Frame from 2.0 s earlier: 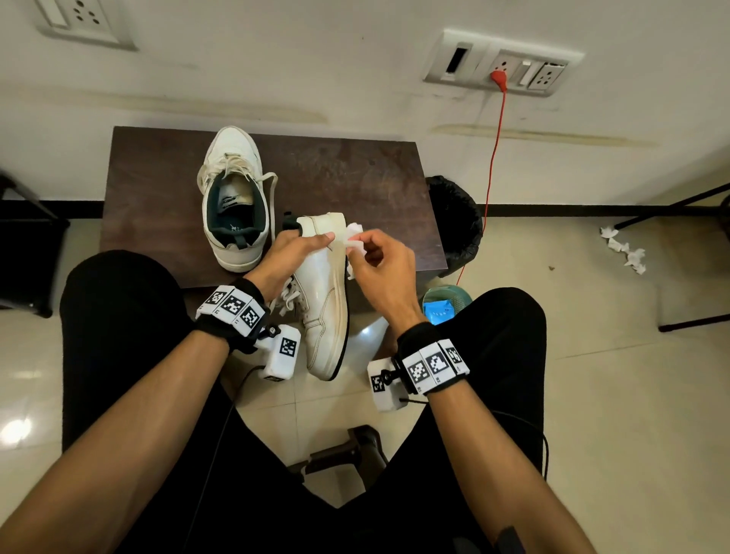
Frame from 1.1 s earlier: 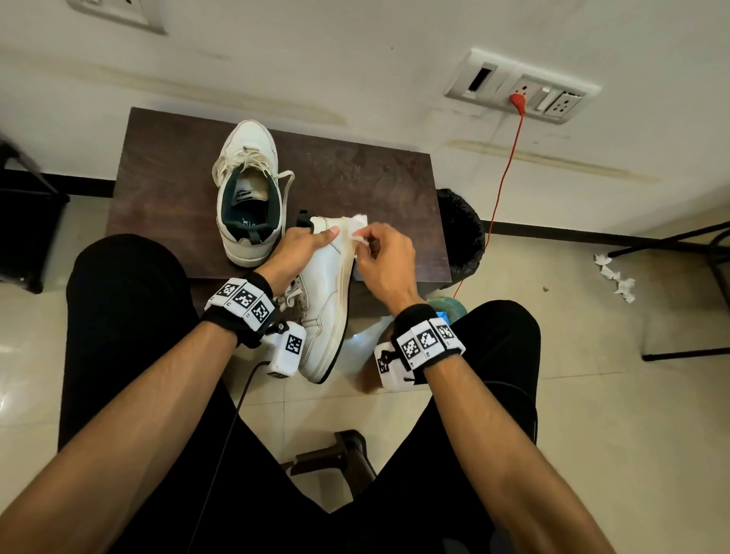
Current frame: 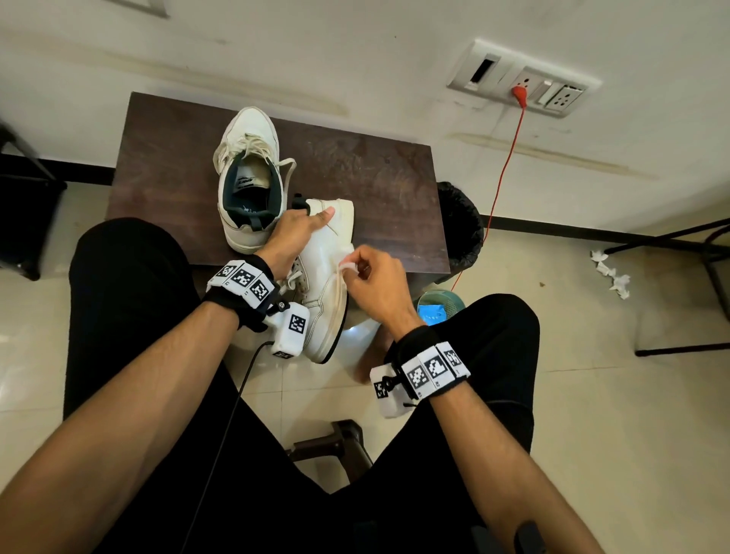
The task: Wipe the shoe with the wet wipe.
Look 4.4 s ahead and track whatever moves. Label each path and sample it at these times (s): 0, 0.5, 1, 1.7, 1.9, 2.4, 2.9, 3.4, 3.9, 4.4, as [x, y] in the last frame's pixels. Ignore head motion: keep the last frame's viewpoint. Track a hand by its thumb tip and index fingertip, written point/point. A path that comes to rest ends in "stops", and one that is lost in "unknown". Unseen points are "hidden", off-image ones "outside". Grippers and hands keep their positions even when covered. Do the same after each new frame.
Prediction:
white sneaker with green lining: [323, 279] [321, 264] [322, 263] [324, 256] [325, 257] [326, 254] [334, 189] [336, 184] [342, 202] [332, 197]
white wet wipe: [347, 267] [345, 247] [347, 266] [351, 319] [346, 339] [371, 228] [381, 116] [399, 165] [390, 186] [405, 168]
left hand: [334, 212]/[330, 225] [329, 193]/[328, 207] [323, 194]/[325, 205] [317, 191]/[320, 199] [317, 191]/[319, 199] [328, 189]/[329, 190] [345, 185]/[351, 173] [342, 193]/[342, 169] [355, 172]/[366, 174] [355, 216]/[359, 199]
right hand: [348, 272]/[343, 270] [346, 253]/[344, 254] [350, 281]/[349, 281] [346, 326]/[346, 324] [346, 345]/[343, 345] [381, 235]/[373, 234] [388, 137]/[386, 131] [399, 180]/[397, 174] [384, 197]/[388, 194] [401, 190]/[399, 186]

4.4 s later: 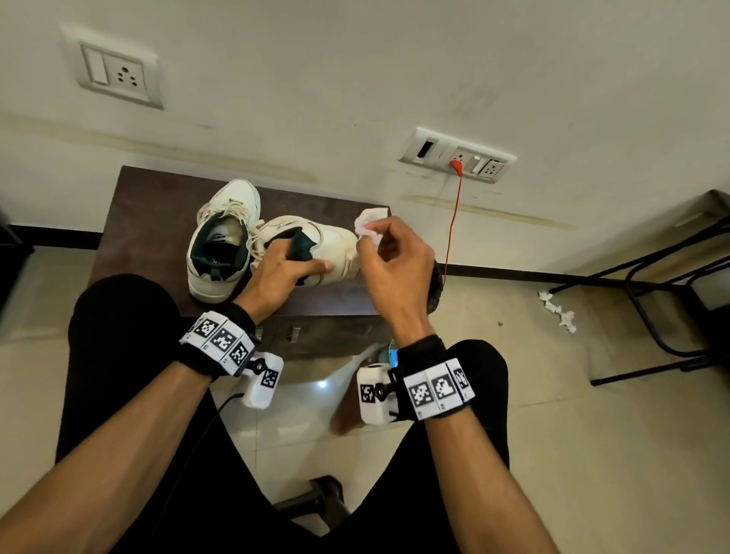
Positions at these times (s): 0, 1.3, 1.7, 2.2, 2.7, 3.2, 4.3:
white sneaker with green lining: [310, 249] [296, 271] [297, 275] [293, 279] stops
white wet wipe: [370, 224] [341, 312] [329, 338] [320, 343] [316, 303] [318, 299] [325, 241]
left hand: [331, 263]/[333, 250] [325, 323]/[299, 320] [318, 313]/[314, 315] [293, 322]/[295, 313] [292, 319]/[294, 314] [291, 314]/[285, 308] [293, 265]/[303, 270]
right hand: [368, 241]/[366, 238] [340, 319]/[337, 315] [330, 337]/[329, 339] [314, 349]/[315, 347] [313, 310]/[310, 310] [312, 304]/[314, 308] [323, 248]/[319, 252]

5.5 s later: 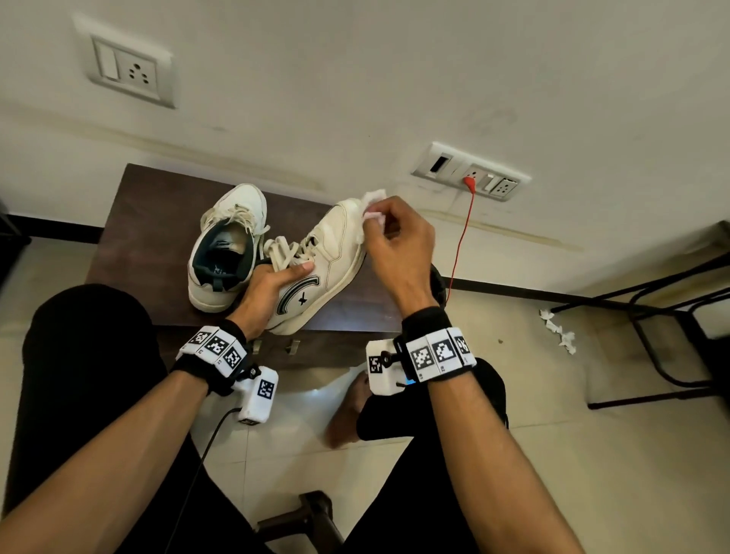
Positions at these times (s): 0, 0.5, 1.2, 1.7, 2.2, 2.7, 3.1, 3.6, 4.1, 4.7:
white sneaker with green lining: [321, 264] [316, 264] [330, 276] [329, 278] [335, 283] [336, 279] [333, 273] [337, 268] [335, 262] [360, 263]
white wet wipe: [372, 207] [362, 280] [391, 233] [379, 209] [399, 217] [396, 238] [372, 283] [355, 292] [319, 326] [386, 302]
left hand: [311, 266]/[317, 267] [306, 265]/[312, 263] [323, 280]/[326, 282] [321, 282]/[324, 283] [329, 288]/[330, 285] [322, 283]/[327, 282] [319, 274]/[325, 280] [318, 269]/[331, 270] [317, 265]/[332, 268] [369, 275]/[375, 269]
right hand: [378, 218]/[372, 221] [355, 269]/[352, 270] [388, 247]/[390, 250] [392, 223]/[387, 231] [412, 232]/[412, 252] [398, 256]/[389, 232] [366, 295]/[374, 269] [354, 299]/[351, 287] [314, 334]/[312, 320] [390, 310]/[384, 301]

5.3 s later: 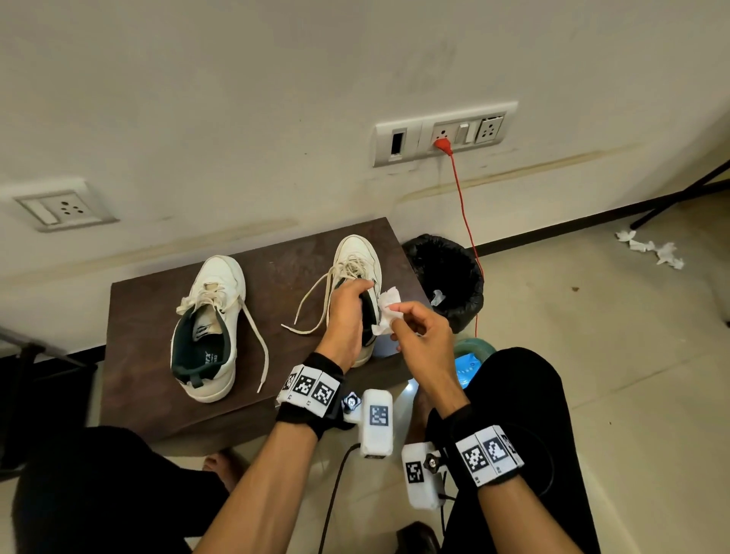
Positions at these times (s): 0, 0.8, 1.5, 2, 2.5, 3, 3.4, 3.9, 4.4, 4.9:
white sneaker with green lining: [209, 328] [209, 328] [209, 322] [230, 344] [242, 362] [231, 367] [234, 366] [266, 367] [264, 360] [266, 355]
white wet wipe: [388, 311] [331, 326] [312, 335] [295, 347] [289, 363] [279, 382] [291, 372] [306, 373] [306, 359] [304, 358]
left hand: [370, 290]/[376, 286] [254, 327]/[255, 310] [235, 351]/[225, 336] [233, 389]/[231, 396] [240, 406]/[230, 402] [240, 367]/[251, 376] [227, 369]/[244, 361] [278, 391]/[276, 374] [255, 370]/[266, 365] [194, 351]/[240, 353]
right hand: [396, 319]/[386, 309] [344, 331]/[332, 323] [320, 333]/[317, 326] [279, 352]/[291, 344] [278, 359]/[286, 366] [263, 381]/[273, 383] [275, 381]/[283, 374] [294, 376]/[299, 373] [296, 367]/[298, 357] [296, 365]/[295, 355]

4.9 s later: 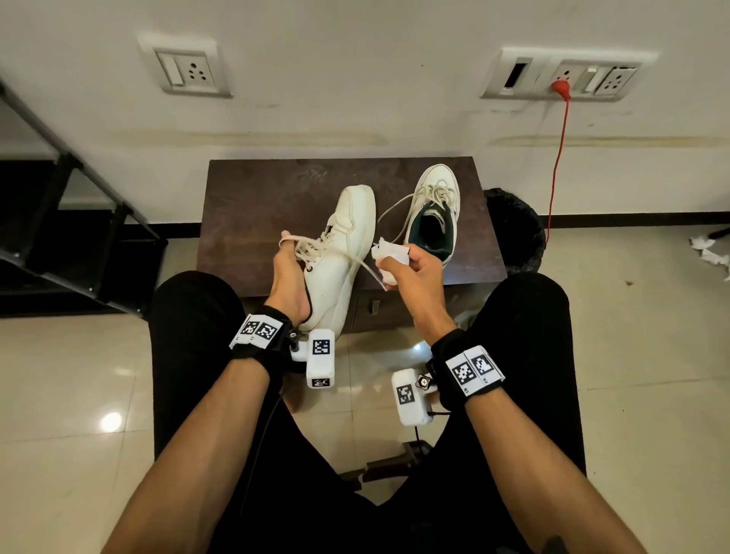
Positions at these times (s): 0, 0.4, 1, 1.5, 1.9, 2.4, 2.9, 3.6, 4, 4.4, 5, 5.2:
white wet wipe: [390, 257] [379, 257] [349, 189] [362, 256] [360, 257] [346, 257] [332, 272] [359, 240] [359, 227] [344, 267] [351, 258] [337, 296]
left hand: [293, 228]/[326, 243] [308, 235]/[342, 251] [324, 240]/[346, 248] [329, 248]/[350, 247] [327, 243]/[350, 244] [319, 230]/[349, 237] [318, 226]/[349, 235] [320, 223]/[355, 232] [326, 222]/[359, 231] [321, 221]/[351, 230] [308, 221]/[342, 228] [306, 221]/[339, 230]
right hand: [382, 262]/[383, 252] [373, 261]/[375, 259] [348, 199]/[348, 193] [348, 249]/[354, 251] [355, 253]/[354, 242] [342, 254]/[342, 241] [329, 271]/[322, 268] [352, 235]/[355, 228] [359, 222]/[354, 222] [338, 261]/[331, 261] [340, 255]/[345, 243] [331, 290]/[330, 284]

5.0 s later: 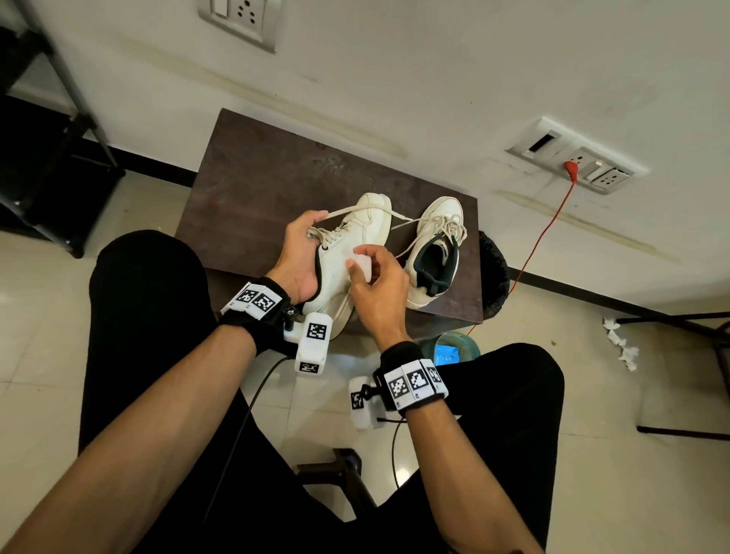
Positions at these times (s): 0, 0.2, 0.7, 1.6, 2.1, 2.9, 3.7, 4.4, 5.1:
white sneaker with green lining: [347, 258] [346, 255] [348, 243] [348, 245] [341, 245] [346, 236] [343, 238] [337, 271] [344, 264]
white wet wipe: [360, 266] [339, 302] [333, 287] [364, 256] [354, 271] [359, 302] [360, 286] [361, 256] [379, 245]
left hand: [331, 216]/[362, 234] [328, 215]/[357, 234] [328, 209]/[360, 225] [342, 214]/[363, 221] [337, 231]/[346, 242] [344, 225]/[354, 239] [347, 230]/[353, 241] [342, 238]/[352, 251] [354, 231]/[357, 243]
right hand: [351, 260]/[358, 249] [335, 294]/[335, 287] [333, 287]/[325, 279] [361, 249]/[357, 242] [347, 268]/[346, 260] [355, 292]/[354, 286] [358, 282]/[357, 275] [361, 250]/[357, 241] [380, 240]/[377, 230]

